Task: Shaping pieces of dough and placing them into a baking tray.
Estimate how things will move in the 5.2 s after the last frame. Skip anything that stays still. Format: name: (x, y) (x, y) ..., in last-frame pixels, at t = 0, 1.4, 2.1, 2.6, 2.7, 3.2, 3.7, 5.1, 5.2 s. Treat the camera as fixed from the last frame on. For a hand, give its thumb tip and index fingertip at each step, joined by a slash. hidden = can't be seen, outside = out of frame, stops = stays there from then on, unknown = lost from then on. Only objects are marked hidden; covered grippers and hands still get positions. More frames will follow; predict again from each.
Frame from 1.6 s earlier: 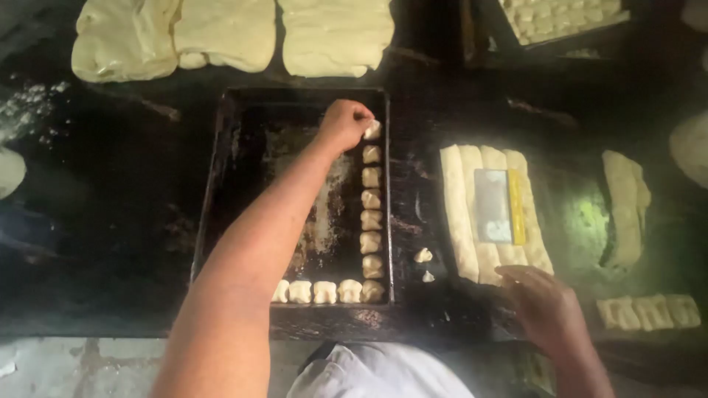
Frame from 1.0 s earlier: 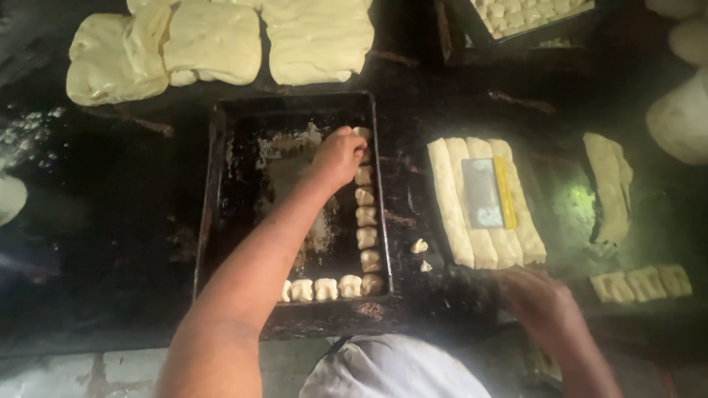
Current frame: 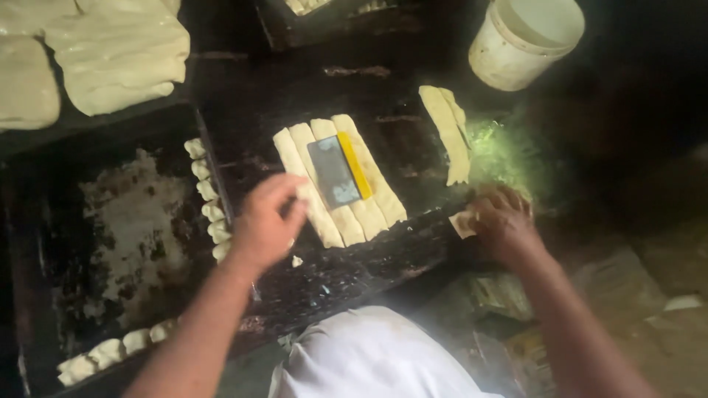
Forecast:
small dough piece: (465, 223) (442, 234) (353, 254) (288, 271) (279, 270) (225, 293) (144, 136) stops
small dough piece: (478, 208) (478, 208) (478, 208) (478, 208) (478, 208) (478, 208) hidden (466, 227) (431, 256)
left hand: (302, 203)/(303, 180) (428, 239)/(430, 233) (343, 268)/(338, 271) (297, 273)/(307, 252) (287, 272)/(297, 254) (214, 297)/(191, 263) (100, 355)/(96, 335) (312, 274)/(313, 262) (365, 276)/(361, 250)
right hand: (474, 223)/(470, 200) (437, 232)/(438, 232) (410, 222)/(408, 189) (305, 276)/(301, 267) (305, 309)/(290, 270) (250, 288)/(218, 285) (138, 135)/(140, 124) (477, 234)/(476, 217) (446, 254)/(444, 235)

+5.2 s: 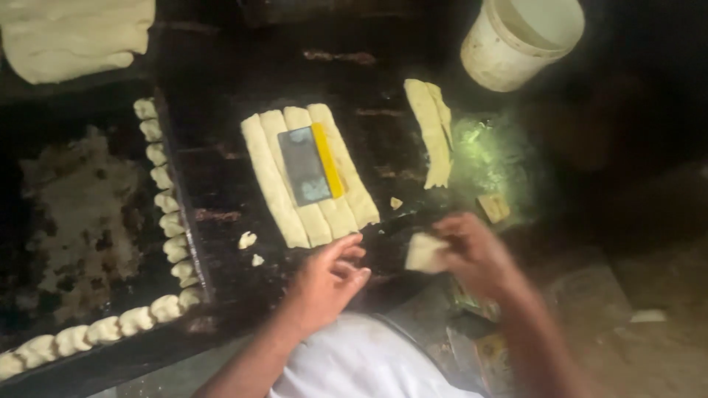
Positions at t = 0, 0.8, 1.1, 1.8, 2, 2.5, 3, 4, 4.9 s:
small dough piece: (426, 253) (393, 243) (382, 241) (210, 254) (175, 270) (193, 270) (244, 260) (298, 276) (166, 274)
left hand: (360, 268)/(358, 242) (384, 252)/(390, 244) (379, 260)/(364, 253) (191, 266)/(196, 240) (154, 279)/(160, 259) (180, 276)/(182, 255) (244, 278)/(243, 250) (205, 284)/(193, 259) (131, 279)/(121, 269)
right hand: (442, 253)/(441, 234) (401, 241)/(396, 227) (391, 242)/(385, 228) (281, 264)/(268, 249) (250, 258)/(240, 242) (255, 265)/(248, 255) (260, 308)/(231, 285) (311, 261)/(301, 248) (190, 277)/(177, 264)

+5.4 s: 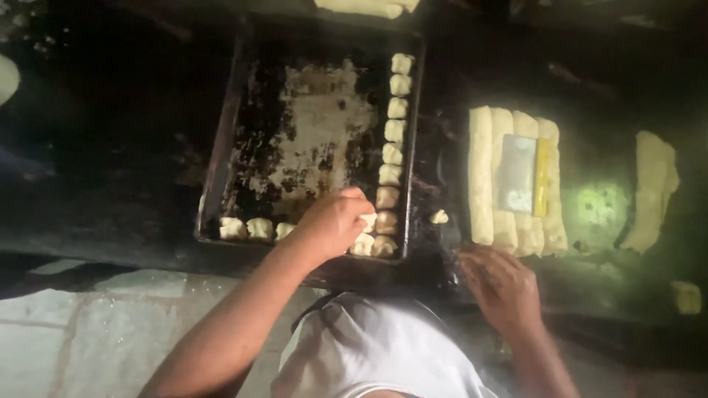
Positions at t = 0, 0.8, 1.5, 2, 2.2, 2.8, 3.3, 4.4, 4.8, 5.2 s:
small dough piece: (687, 297) (646, 311) (561, 291) (545, 280) (526, 270) (472, 250) (448, 257) (363, 225) (357, 228) (352, 220)
left hand: (366, 221)/(373, 215) (478, 248)/(479, 234) (545, 275)/(559, 284) (550, 297)/(532, 293) (532, 289)/(528, 256) (458, 251)/(461, 248) (388, 223)/(389, 194) (346, 225)/(352, 223) (344, 227)/(355, 226) (349, 223)/(359, 201)
right hand: (465, 267)/(464, 252) (643, 329)/(649, 326) (557, 314)/(575, 294) (558, 289)/(546, 270) (527, 277)/(534, 261) (488, 251)/(489, 247) (476, 252)/(465, 238) (391, 214)/(388, 205) (393, 229)/(386, 218) (553, 173)/(569, 149)

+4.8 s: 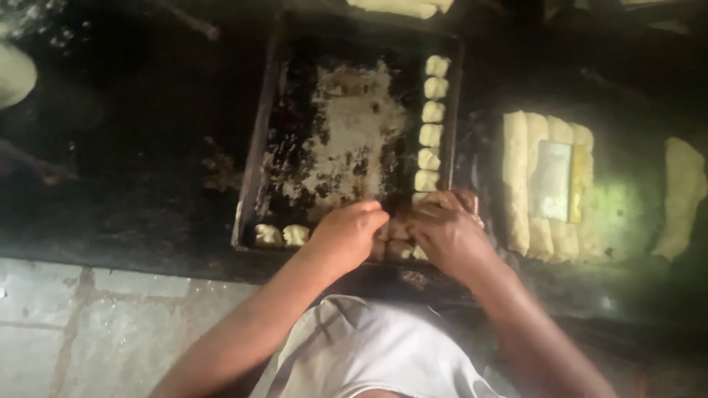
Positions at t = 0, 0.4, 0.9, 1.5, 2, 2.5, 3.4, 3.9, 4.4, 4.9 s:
dough scraper with yellow handle: (559, 181) (559, 181) (535, 181) (512, 170) (512, 170) (512, 170) (512, 170) (512, 170) (512, 170) (515, 158)
long dough strip: (586, 193) (586, 193) (586, 193) (561, 209) outside (676, 312) (655, 301) (658, 299) (648, 294) (652, 290)
left hand: (369, 228)/(380, 227) (375, 224)/(384, 202) (400, 241)/(396, 214) (516, 264)/(515, 240) (623, 319)/(623, 300) (606, 318)/(607, 291) (558, 300)/(559, 283) (542, 291)/(539, 286) (528, 278)/(526, 262) (499, 274)/(502, 252)
right hand: (418, 231)/(411, 220) (575, 180)/(591, 156) (540, 157)/(545, 143) (561, 200)/(569, 176) outside (679, 329)/(681, 304) (585, 318)/(606, 293) (561, 315)/(555, 291) (538, 312)/(535, 292) (506, 168)/(544, 137)

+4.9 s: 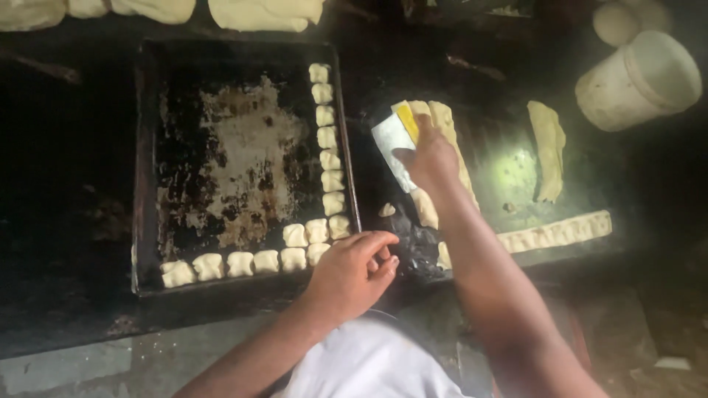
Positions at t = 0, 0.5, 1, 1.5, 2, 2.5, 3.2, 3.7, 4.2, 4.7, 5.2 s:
dough scraper with yellow handle: (398, 142) (471, 249) (528, 241) (588, 219) (460, 163) (432, 163) stops
small dough piece: hidden (442, 263) (442, 263) (442, 263) (446, 264) (431, 247) (407, 246) (430, 237) (427, 235) (336, 226) (348, 218)
left hand: (394, 261)/(394, 239) (421, 270)/(422, 260) (434, 258)/(433, 246) (445, 259)/(443, 241) (441, 260)/(448, 242) (434, 252)/(424, 220) (407, 235)/(415, 234) (433, 252)/(427, 250) (432, 250)/(437, 229) (352, 240)/(339, 217) (357, 230)/(347, 212)
right hand: (396, 152)/(423, 116) (493, 272)/(502, 267) (538, 256)/(548, 262) (581, 221)/(599, 230) (473, 178)/(481, 146) (441, 243)/(430, 236) (425, 257)/(423, 242) (440, 243)/(428, 228) (444, 278)/(462, 251) (407, 240)/(401, 228) (398, 227)/(392, 212)

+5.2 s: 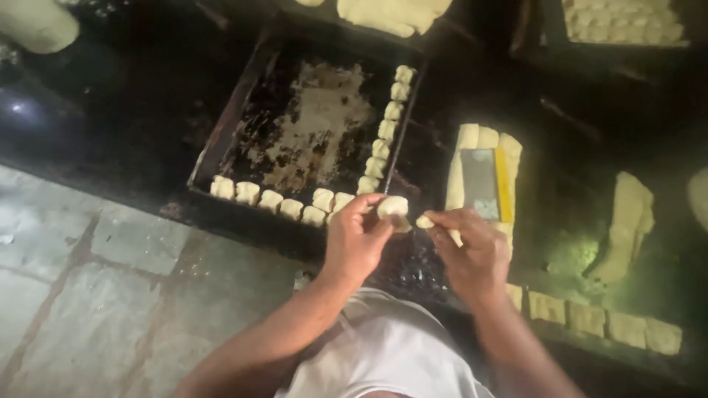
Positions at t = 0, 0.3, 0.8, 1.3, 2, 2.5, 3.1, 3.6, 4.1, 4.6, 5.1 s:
small dough piece: (393, 210) (417, 218) (438, 247) (413, 254) (366, 224) (331, 202) (313, 197) (305, 191) stops
small dough piece: (512, 297) (512, 297) (512, 297) (512, 297) hidden hidden hidden (518, 322) (436, 276) (436, 262) (446, 276)
tiny dough scrap: (549, 276) (549, 276) (549, 276) (549, 276) (549, 276) (549, 276) (549, 276) (549, 276) (569, 282) (522, 299) hidden
left hand: (395, 214)/(393, 199) (419, 230)/(424, 214) (428, 253)/(433, 258) (378, 213)/(383, 195) (278, 194)/(278, 178) (325, 196)/(326, 187) (309, 190)/(309, 197) (413, 235)/(420, 214) (455, 279)/(459, 272) (447, 273)/(458, 254) (458, 278)/(459, 282)
right hand: (433, 230)/(432, 213) (430, 246)/(429, 227) (447, 236)/(445, 213) (436, 245)/(433, 236) (357, 237)/(368, 195) (401, 210)/(400, 195) (490, 249)/(487, 244) (511, 321)/(518, 308) (566, 286)/(569, 278) (527, 296)/(524, 291) (465, 278)/(468, 268)

